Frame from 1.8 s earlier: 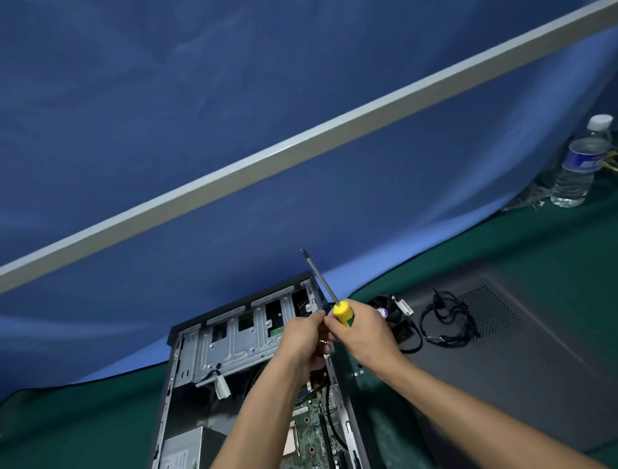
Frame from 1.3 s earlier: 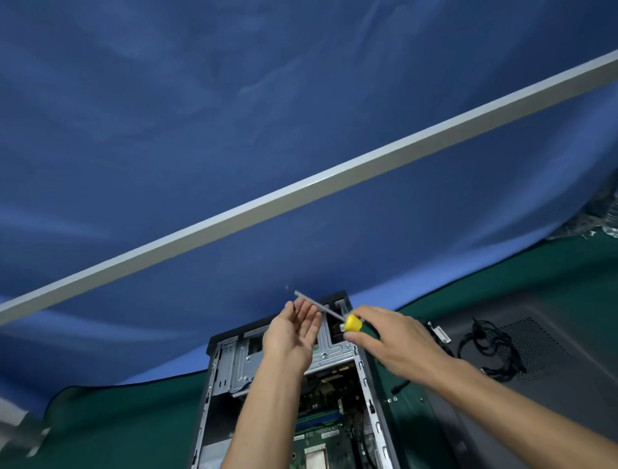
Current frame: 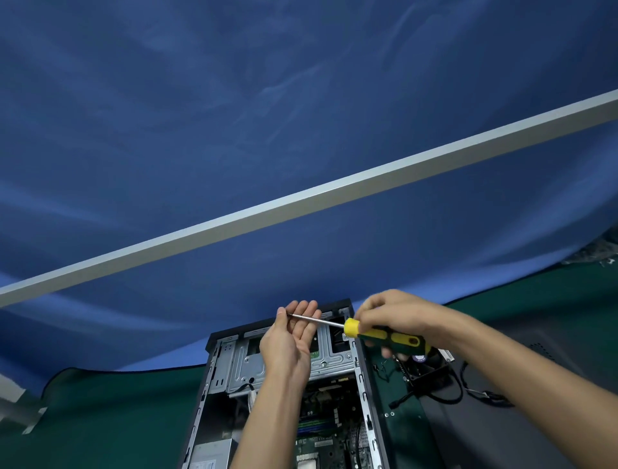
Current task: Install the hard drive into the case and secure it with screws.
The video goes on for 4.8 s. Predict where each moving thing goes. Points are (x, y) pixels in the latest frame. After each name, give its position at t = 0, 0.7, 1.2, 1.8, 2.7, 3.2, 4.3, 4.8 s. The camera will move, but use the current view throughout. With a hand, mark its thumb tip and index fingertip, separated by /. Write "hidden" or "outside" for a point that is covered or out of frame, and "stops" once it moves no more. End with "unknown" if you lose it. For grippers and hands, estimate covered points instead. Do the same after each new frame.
green and yellow screwdriver: (354, 328) (333, 320) (347, 325) (341, 325) (343, 335) (352, 336) (349, 322) (332, 316)
small silver screw: (289, 314) (309, 346) (320, 354) (320, 355) (320, 363) (337, 360) (322, 343) (296, 333)
left hand: (284, 310)/(303, 308) (313, 345)/(332, 339) (328, 363)/(343, 387) (331, 362)/(332, 382) (321, 375)/(334, 396) (343, 355)/(349, 345) (319, 344)/(317, 342) (294, 332)/(298, 335)
right hand: (356, 329)/(357, 327) (336, 295)/(346, 298) (351, 298)/(356, 301) (342, 296)/(347, 300) (347, 305)/(350, 311) (356, 307)/(361, 313) (360, 294)/(367, 304) (346, 291)/(355, 301)

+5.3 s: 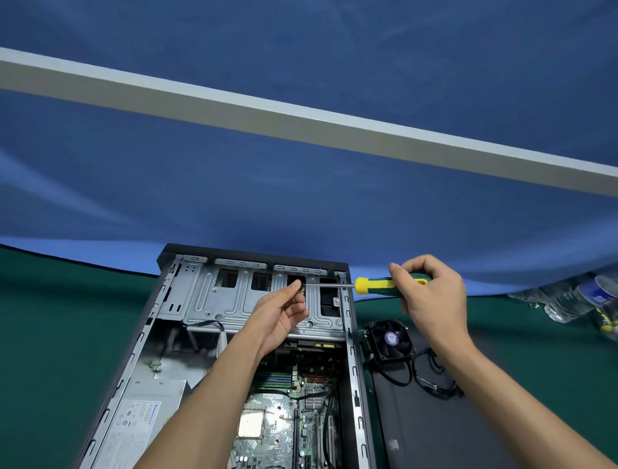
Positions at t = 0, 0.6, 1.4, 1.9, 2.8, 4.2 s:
green and yellow screwdriver: (364, 285) (377, 289) (376, 293) (378, 307) (373, 310) (354, 294)
small silver screw: (301, 286) (315, 298) (316, 289) (332, 310) (334, 326) (332, 327)
left hand: (299, 283)/(304, 292) (315, 295)/(315, 304) (317, 284)/(324, 292) (297, 323)/(304, 335) (306, 328)/(298, 333) (315, 327)/(306, 332)
right hand: (391, 264)/(400, 280) (402, 260)/(413, 277) (405, 283)/(416, 290) (402, 293)/(411, 298) (390, 290)/(397, 293) (357, 258)/(364, 262)

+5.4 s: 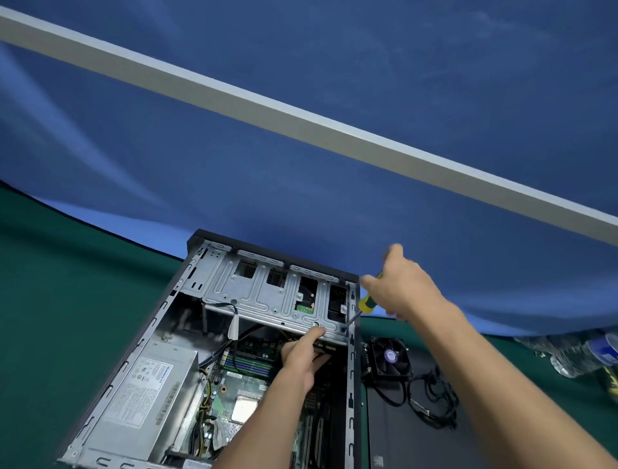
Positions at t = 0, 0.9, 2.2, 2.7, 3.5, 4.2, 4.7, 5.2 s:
right hand: (370, 271)/(383, 272) (374, 272)/(384, 274) (376, 272)/(380, 281) (374, 252)/(388, 271) (380, 274)/(384, 275) (388, 278)/(389, 282) (387, 277)/(395, 287) (378, 279)/(387, 281)

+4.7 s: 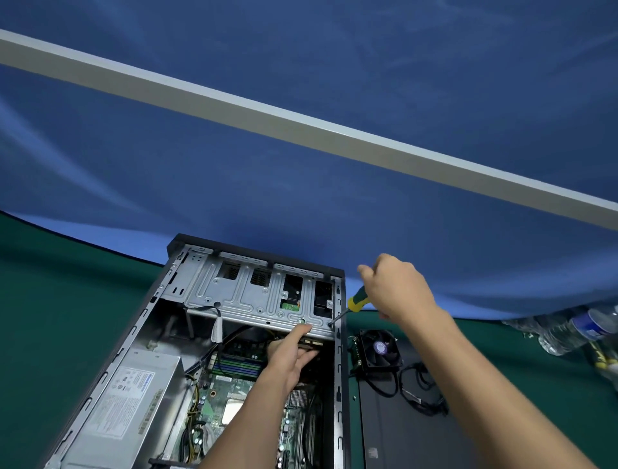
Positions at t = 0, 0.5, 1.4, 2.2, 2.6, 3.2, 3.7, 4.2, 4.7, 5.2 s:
green and yellow screwdriver: (354, 305) (354, 302) (362, 309) (353, 306) (351, 323) (397, 379) (368, 393) (358, 387) (372, 364) (394, 321)
left hand: (314, 329)/(309, 336) (313, 329)/(307, 334) (314, 328)/(306, 334) (314, 330)/(308, 335) (313, 328)/(304, 335) (311, 324)/(301, 334) (309, 326)/(301, 334) (308, 326)/(299, 345) (316, 314)/(293, 342) (379, 304)/(377, 300)
right hand: (366, 268)/(375, 278) (357, 271)/(367, 273) (373, 286)/(381, 281) (366, 266)/(376, 283) (365, 309)/(370, 308) (382, 375)/(391, 398) (362, 394)/(363, 394) (358, 392)/(358, 393) (355, 362)/(354, 369) (371, 309)/(377, 316)

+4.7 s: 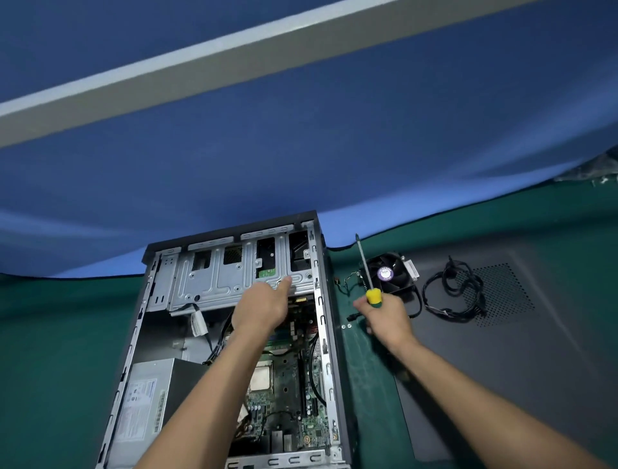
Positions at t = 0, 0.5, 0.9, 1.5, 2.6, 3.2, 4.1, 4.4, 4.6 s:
green and yellow screwdriver: (374, 297) (362, 253) (345, 251) (332, 270) (275, 248) (262, 261) (260, 246) (257, 240) (256, 240)
small silver screw: hidden hidden hidden (260, 246) (215, 259) (220, 276) (225, 274) stops
left hand: (286, 273)/(275, 308) (334, 243)/(335, 237) (299, 242)/(311, 242) (264, 247)/(269, 244) (219, 257)/(226, 256) (234, 266)/(247, 265) (254, 283)/(259, 291) stops
right hand: (355, 301)/(355, 308) (334, 249)/(337, 257) (331, 244)/(330, 259) (320, 275)/(327, 272) (299, 231)/(302, 227) (278, 252)/(281, 246) (274, 222)/(277, 222) (266, 214)/(270, 214) (265, 213)/(269, 214)

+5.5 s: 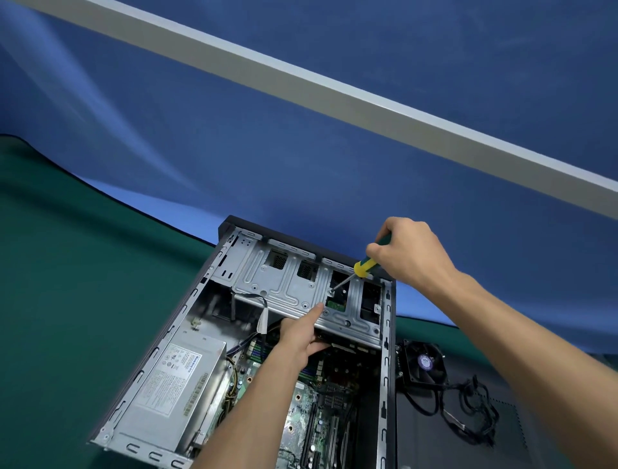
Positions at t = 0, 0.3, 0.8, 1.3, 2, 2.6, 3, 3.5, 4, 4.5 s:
green and yellow screwdriver: (362, 269) (357, 264) (351, 259) (347, 260) (356, 265) (362, 264) (360, 263) stops
left hand: (325, 305)/(302, 318) (325, 304)/(312, 318) (325, 302)/(319, 317) stops
right hand: (375, 247)/(383, 249) (362, 241)/(370, 230) (349, 222)/(361, 210) (349, 226)/(354, 219) (370, 223)/(383, 238) (371, 234)/(385, 243) (373, 233)/(379, 243) (356, 240)/(360, 232) (358, 234)/(366, 232) (376, 233)/(381, 241)

